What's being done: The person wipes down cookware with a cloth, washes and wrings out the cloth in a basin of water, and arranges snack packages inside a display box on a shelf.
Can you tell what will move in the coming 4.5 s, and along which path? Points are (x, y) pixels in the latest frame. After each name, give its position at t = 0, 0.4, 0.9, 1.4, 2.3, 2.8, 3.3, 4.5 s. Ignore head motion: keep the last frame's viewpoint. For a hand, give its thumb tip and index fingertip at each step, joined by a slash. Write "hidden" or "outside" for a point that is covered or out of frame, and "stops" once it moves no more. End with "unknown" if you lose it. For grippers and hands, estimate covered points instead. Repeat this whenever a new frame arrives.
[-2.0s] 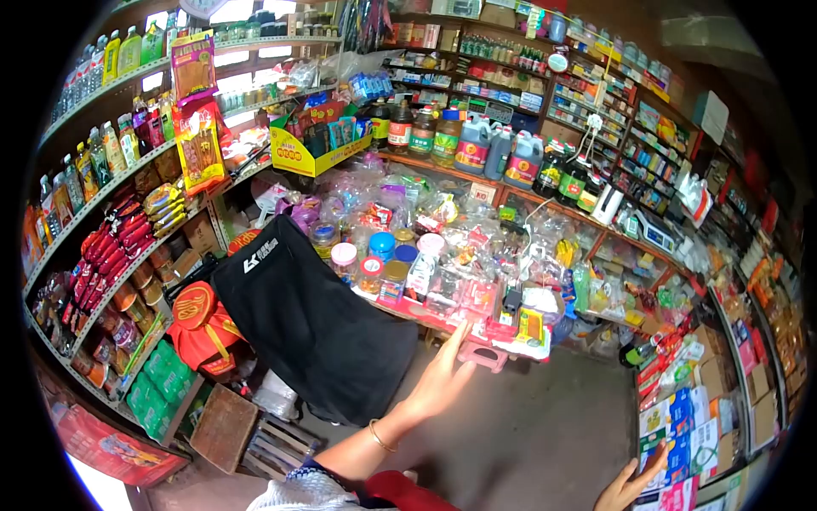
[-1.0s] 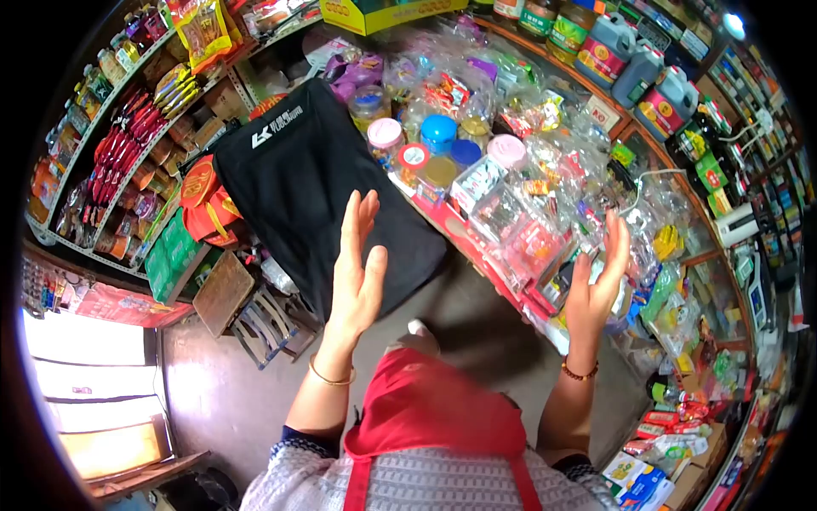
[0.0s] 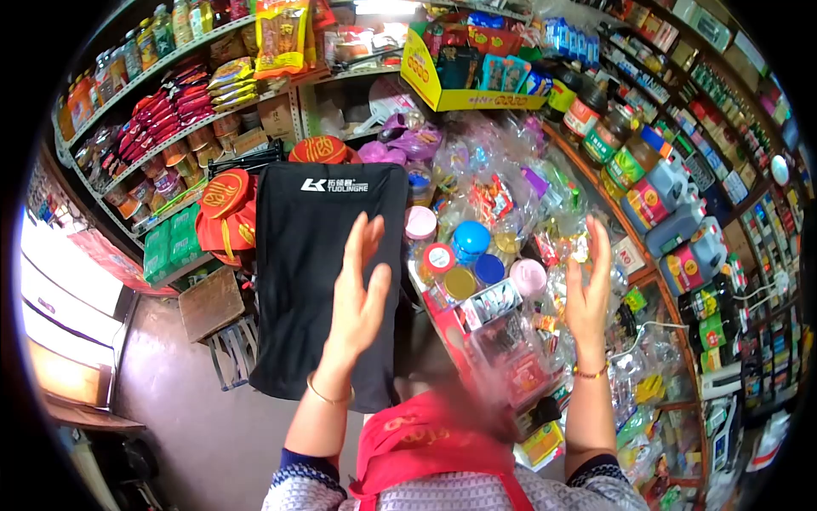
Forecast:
red snack pouch with yellow logo: hidden hidden (473, 2) (447, 14) (435, 8) stops
left hand: (382, 267)/(364, 216) (506, 117)/(499, 89) (485, 41)/(479, 19) (438, 16)/(435, 13) outside (420, 11)/(411, 14) (425, 17)/(416, 24) (482, 57)/(488, 48)
right hand: (574, 258)/(597, 220) (600, 149)/(610, 122) (517, 45)/(522, 27) (461, 13)/(456, 3) outside (449, 14)/(442, 4) (485, 28)/(483, 24) (503, 65)/(508, 57)

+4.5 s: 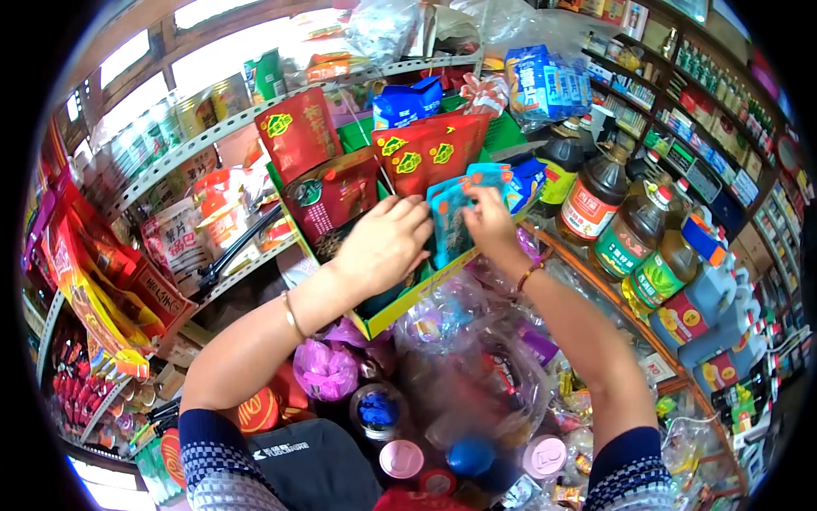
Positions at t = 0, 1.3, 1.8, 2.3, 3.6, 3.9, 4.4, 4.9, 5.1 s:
bunch of teal snack packets: (457, 215) (462, 216) (459, 215) (467, 206) (468, 200) (459, 217) (466, 201) (464, 212) (464, 212)
brown and black snack packet: hidden (519, 151) (519, 151) (515, 151) (505, 124) (505, 134) stops
left hand: (421, 255)/(429, 224) (446, 197)/(462, 176) (452, 212)/(462, 190) (455, 220)/(463, 201) (457, 224)/(466, 203) (448, 207)/(461, 173) (478, 254)/(498, 210) (546, 415)/(552, 373) (585, 461)/(612, 424)
right hand: (466, 213)/(471, 188) (485, 181)/(496, 161) (474, 212)/(472, 182) (523, 144)/(522, 159) (487, 139)/(491, 121) (468, 153)/(471, 129) (495, 287)/(515, 245) (634, 453)/(662, 429) (663, 502)/(691, 485)

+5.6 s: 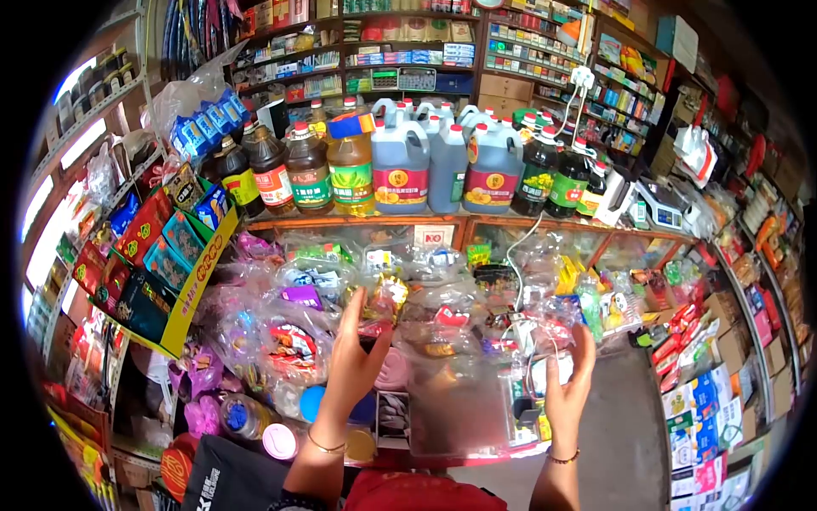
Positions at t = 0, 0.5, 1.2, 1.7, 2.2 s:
left hand: (382, 334)/(359, 291) (466, 355)/(455, 312) (671, 408)/(681, 376) (720, 402)/(729, 378) (727, 324)/(726, 304)
right hand: (550, 361)/(585, 327) (599, 410)/(636, 382) (711, 468)/(733, 456) (731, 464)/(745, 458) (756, 375)/(767, 366)

